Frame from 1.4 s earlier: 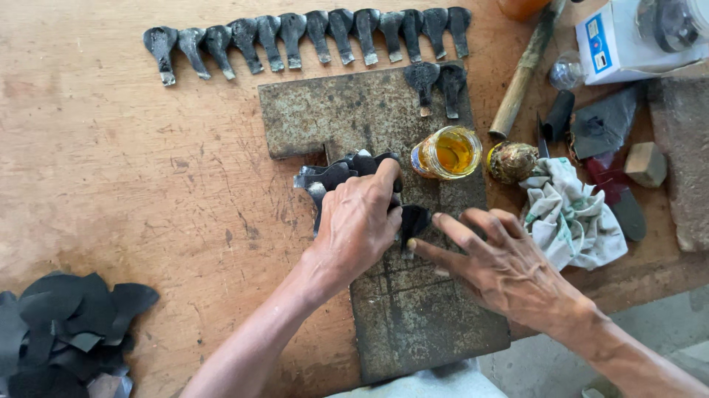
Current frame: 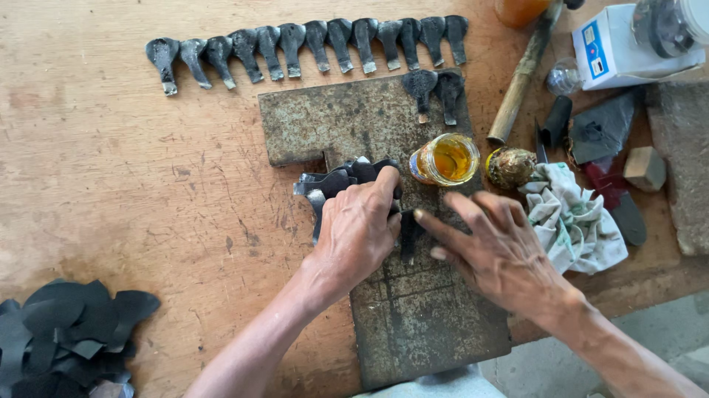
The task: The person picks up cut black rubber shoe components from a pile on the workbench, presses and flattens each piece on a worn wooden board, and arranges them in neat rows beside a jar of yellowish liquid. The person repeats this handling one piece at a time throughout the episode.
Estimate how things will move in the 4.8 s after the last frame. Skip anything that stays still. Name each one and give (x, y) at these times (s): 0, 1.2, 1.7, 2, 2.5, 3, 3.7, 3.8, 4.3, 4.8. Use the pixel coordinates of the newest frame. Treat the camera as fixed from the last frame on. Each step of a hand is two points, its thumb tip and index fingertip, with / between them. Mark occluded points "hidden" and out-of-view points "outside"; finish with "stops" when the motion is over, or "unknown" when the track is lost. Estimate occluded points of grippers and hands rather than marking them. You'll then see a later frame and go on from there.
black rubber shoe piece: (409, 230) (388, 100) (397, 89) stops
black rubber shoe piece: hidden (386, 173) (386, 173) (386, 173) (388, 177) (410, 213) (414, 237) stops
left hand: (394, 214)/(388, 192) (367, 90)/(361, 69) (372, 79)/(366, 59) (372, 75)/(368, 59) (375, 187)/(388, 158) (400, 207)/(414, 203) (399, 221)/(402, 194) (399, 221)/(398, 195) (397, 219)/(397, 188) (397, 220)/(397, 186)
right hand: (436, 263)/(416, 221) (462, 293)/(457, 254) (481, 275)/(480, 235) (512, 238)/(528, 194) (458, 215)/(453, 159) (469, 214)/(468, 160) (452, 285)/(444, 232) (434, 286)/(423, 234) (433, 299)/(410, 260) (446, 289)/(413, 265)

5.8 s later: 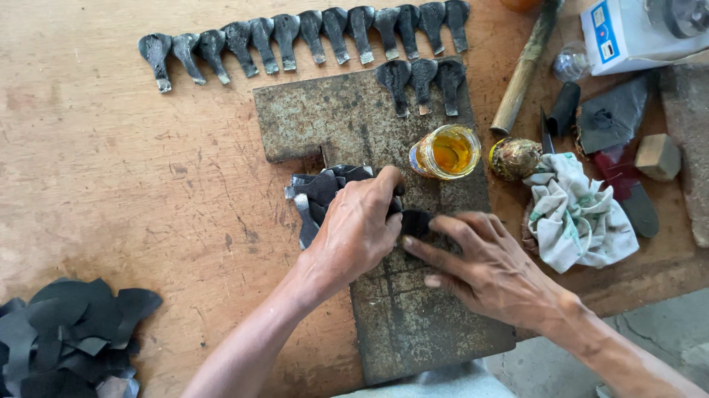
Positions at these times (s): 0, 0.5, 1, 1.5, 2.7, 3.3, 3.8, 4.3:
black rubber shoe piece: (414, 224) (415, 226) (384, 144) (372, 80) stops
black rubber shoe piece: hidden hidden hidden hidden hidden (413, 231) (409, 217) (404, 217)
left hand: (396, 215)/(391, 191) (398, 213)/(394, 195) (359, 135)/(362, 116) (349, 73)/(342, 50) (331, 231)/(336, 219) (418, 240)/(422, 218) (411, 244)/(411, 207) (408, 245)/(400, 182)
right hand: (430, 285)/(408, 243) (440, 298)/(414, 264) (482, 280)/(482, 244) (505, 223)/(509, 189) (452, 206)/(443, 162) (482, 216)/(485, 173) (456, 278)/(452, 238) (424, 253)/(410, 209)

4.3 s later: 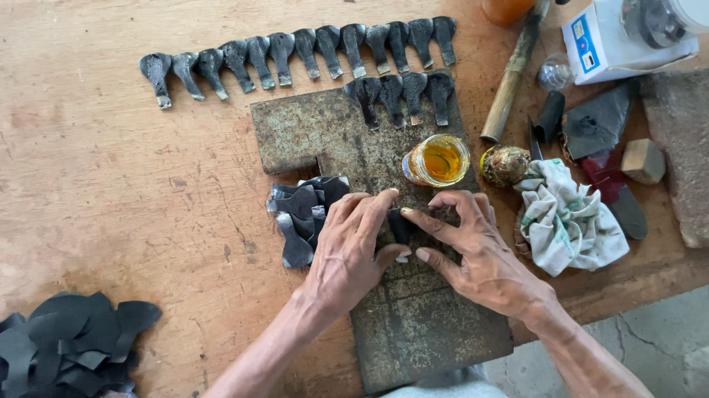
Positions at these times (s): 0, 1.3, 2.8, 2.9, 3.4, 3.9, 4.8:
black rubber shoe piece: (399, 224) (404, 225) (404, 228) (404, 228) (407, 241) (334, 112) (345, 130)
left hand: (403, 251)/(393, 190) (385, 220)/(384, 173) (387, 221)/(388, 186) (386, 220)/(390, 188) (380, 227)/(387, 186) (311, 93)/(307, 66) (326, 120)/(330, 119)
right hand: (419, 259)/(404, 216) (427, 290)/(400, 260) (422, 292)/(401, 256) (427, 293)/(402, 260) (443, 327)/(431, 289) (447, 288)/(435, 250) (445, 288)/(433, 251)

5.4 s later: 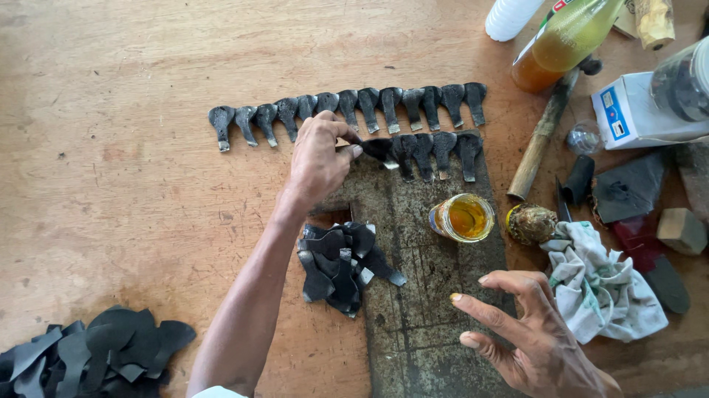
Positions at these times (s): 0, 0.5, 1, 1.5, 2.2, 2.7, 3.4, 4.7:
black rubber shoe piece: hidden hidden hidden (377, 243) (431, 282) stops
left hand: (359, 153)/(359, 143) (363, 156)/(359, 144) (362, 230)/(362, 223) (373, 249)/(385, 237) (416, 267)/(421, 253) (418, 266)/(410, 244) (416, 267)/(421, 248) (416, 271)/(408, 252)
right hand: (466, 341)/(456, 302) (466, 345)/(455, 307) (473, 347)/(470, 303) (458, 271)/(461, 221) (487, 279)/(490, 228) (515, 344)/(534, 302) (445, 343)/(429, 298) (457, 345)/(428, 313)

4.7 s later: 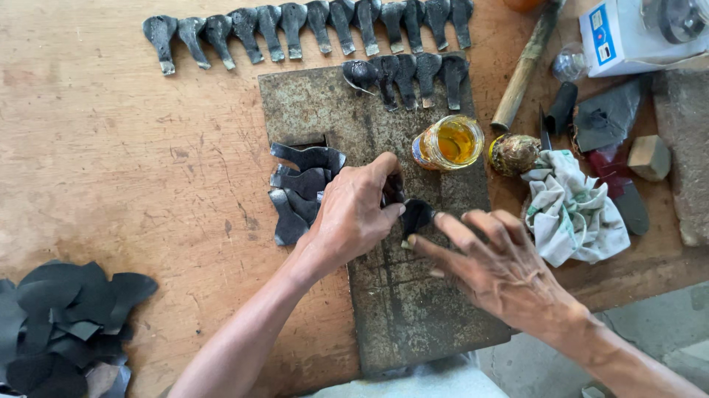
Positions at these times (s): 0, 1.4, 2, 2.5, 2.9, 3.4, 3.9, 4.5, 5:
black rubber shoe piece: (414, 218) (415, 216) (416, 217) (413, 217) (415, 218) (337, 117) (334, 83) stops
black rubber shoe piece: (364, 200) (364, 200) (364, 200) (364, 200) (364, 200) (364, 200) (364, 200) (364, 200) (384, 204)
left hand: (399, 204)/(391, 184) (396, 203)/(390, 182) (397, 203)/(388, 181) (399, 203)/(389, 179) (400, 200)/(395, 178) (308, 107)/(298, 89) (306, 74)/(298, 54) (361, 205)/(348, 180) (377, 206)/(386, 182)
right hand: (440, 277)/(412, 246) (440, 279)/(413, 245) (440, 286)/(416, 250) (431, 258)/(415, 219) (433, 289)/(419, 248) (436, 281)/(427, 244) (432, 280)/(422, 245) (468, 208)/(469, 149) (445, 191)/(446, 155)

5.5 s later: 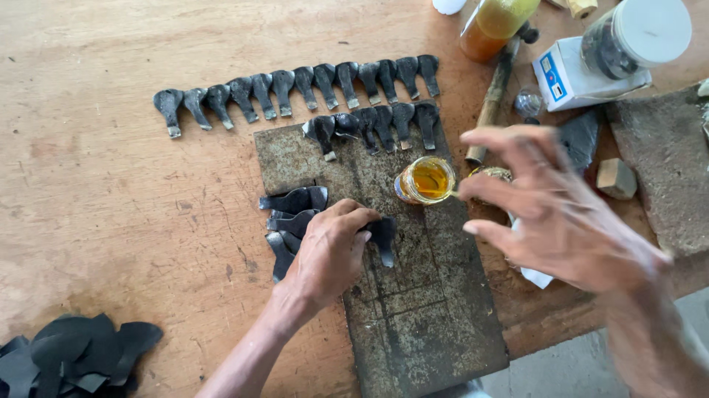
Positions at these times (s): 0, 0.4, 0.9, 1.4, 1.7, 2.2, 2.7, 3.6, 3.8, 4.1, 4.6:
left hand: (368, 234)/(378, 217) (369, 231)/(371, 202) (366, 228)/(369, 196) (368, 227)/(365, 196) stops
right hand: (466, 234)/(468, 194) (449, 290)/(447, 245) (407, 281)/(386, 238) (417, 286)/(387, 259) (424, 283)/(386, 263) (409, 270)/(384, 237) (402, 275)/(383, 234) (416, 299)/(386, 267) (423, 295)/(387, 269) (418, 293)/(383, 266) (406, 288)/(391, 248)

